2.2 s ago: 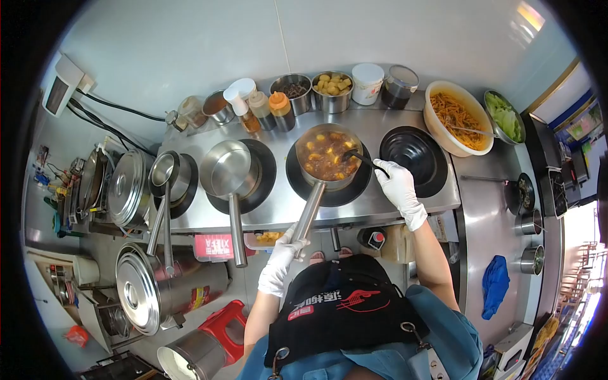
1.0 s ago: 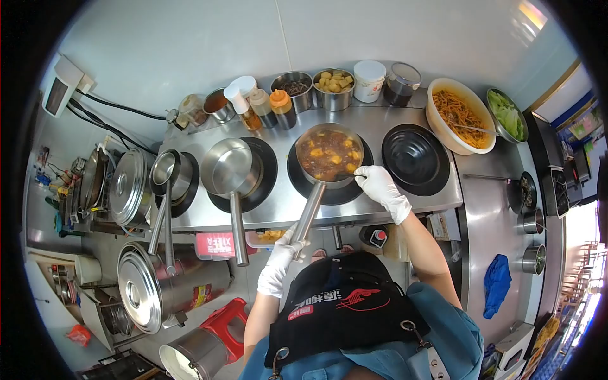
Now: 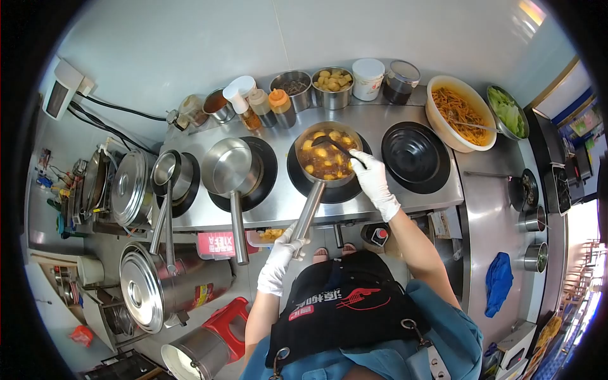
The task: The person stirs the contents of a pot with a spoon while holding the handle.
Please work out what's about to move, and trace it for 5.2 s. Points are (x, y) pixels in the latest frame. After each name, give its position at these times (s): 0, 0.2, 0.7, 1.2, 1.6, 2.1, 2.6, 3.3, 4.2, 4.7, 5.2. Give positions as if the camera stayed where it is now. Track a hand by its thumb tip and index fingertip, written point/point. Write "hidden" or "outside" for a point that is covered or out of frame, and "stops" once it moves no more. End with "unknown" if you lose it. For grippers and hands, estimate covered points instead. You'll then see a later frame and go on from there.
black plastic spoon: (338, 146) (353, 149) (361, 173) (334, 177) (332, 162) (361, 153) (361, 156) hidden hidden (366, 151) (366, 162)
right hand: (353, 161)/(353, 152) (367, 163)/(366, 154) (372, 180)/(371, 174) (342, 182)/(342, 177) (346, 178)/(346, 170) (372, 174)/(374, 164) (374, 177)/(376, 167) unknown

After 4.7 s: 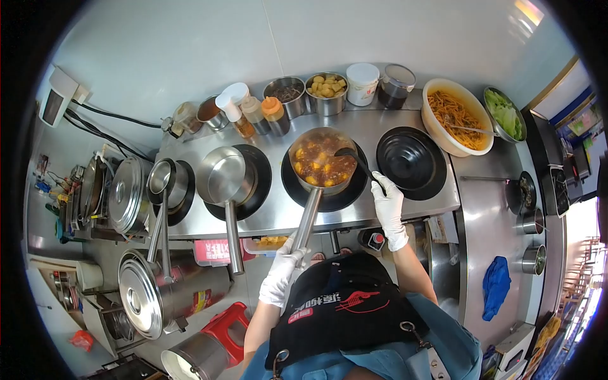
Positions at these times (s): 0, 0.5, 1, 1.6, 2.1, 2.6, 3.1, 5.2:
black plastic spoon: (359, 161) (359, 171) (355, 180) (328, 180) (316, 165) (350, 145) (358, 156) (358, 158)
right hand: (375, 184)/(376, 175) (376, 185)/(375, 176) (365, 187)/(366, 181) (335, 187)/(335, 183) (324, 173)/(326, 167) (364, 172)/(365, 164) (371, 182)/(372, 174) (372, 180)/(373, 171)

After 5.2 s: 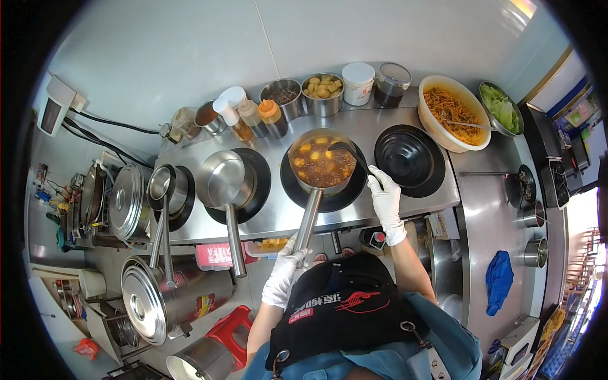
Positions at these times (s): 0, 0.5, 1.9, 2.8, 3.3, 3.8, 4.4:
black plastic spoon: (356, 157) (356, 159) (327, 180) (332, 150) (350, 155) stops
right hand: (371, 179)/(371, 170) (371, 180)/(371, 172) (336, 185)/(336, 181) (347, 170)/(347, 162) (366, 176)/(366, 167) (367, 177)/(367, 169) (369, 178)/(370, 170)

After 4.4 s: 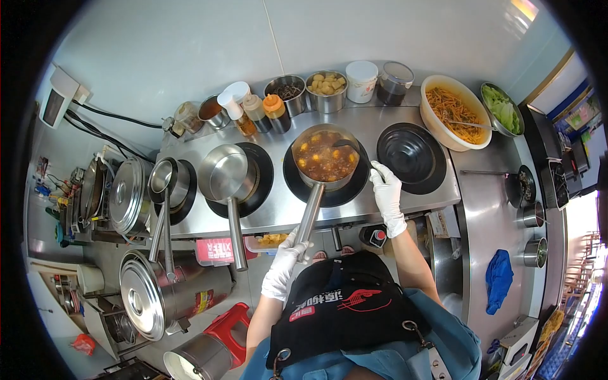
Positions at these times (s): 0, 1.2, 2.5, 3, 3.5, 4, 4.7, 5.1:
black plastic spoon: (358, 152) (342, 176) (355, 147) (359, 171) (355, 168) (348, 173) (322, 173) (333, 156)
right hand: (372, 173)/(373, 165) (351, 180)/(351, 177) (370, 164)/(370, 155) (371, 179)/(371, 172) (364, 173)/(365, 167) (357, 174)/(357, 172) (330, 178)/(331, 174) (348, 171)/(348, 164)

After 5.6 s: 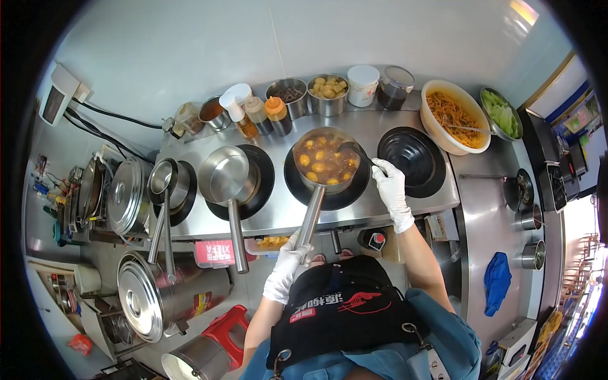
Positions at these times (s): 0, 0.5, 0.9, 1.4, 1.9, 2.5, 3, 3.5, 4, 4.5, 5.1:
black plastic spoon: (362, 154) (361, 172) (348, 177) (324, 175) (331, 157) (362, 151) (362, 149) (362, 152) (360, 173) (337, 178) (319, 161)
right hand: (374, 169)/(374, 162) (372, 177)/(371, 172) (359, 180)/(358, 177) (331, 181)/(332, 176) (342, 170)/(342, 164) (374, 167)/(373, 161) (373, 168)/(372, 162) (374, 171)/(373, 164) (369, 177)/(369, 174) (346, 183)/(346, 181) (326, 167)/(326, 162)

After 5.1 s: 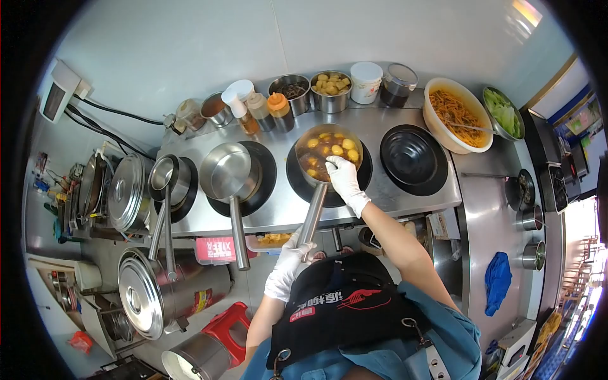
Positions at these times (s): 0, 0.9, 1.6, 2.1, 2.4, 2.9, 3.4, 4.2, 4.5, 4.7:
black plastic spoon: (321, 158) (364, 169) (339, 179) (323, 161) (335, 149) (357, 155) (327, 168) (332, 175) (334, 171) (330, 170)
right hand: (328, 164)/(329, 159) (377, 173)/(376, 170) (347, 184)/(347, 182) (330, 166)/(330, 164) (343, 159)/(341, 155) (374, 177)/(373, 169) (338, 184)/(339, 176) (349, 178)/(348, 186) (350, 176)/(347, 183) (345, 179)/(343, 180)

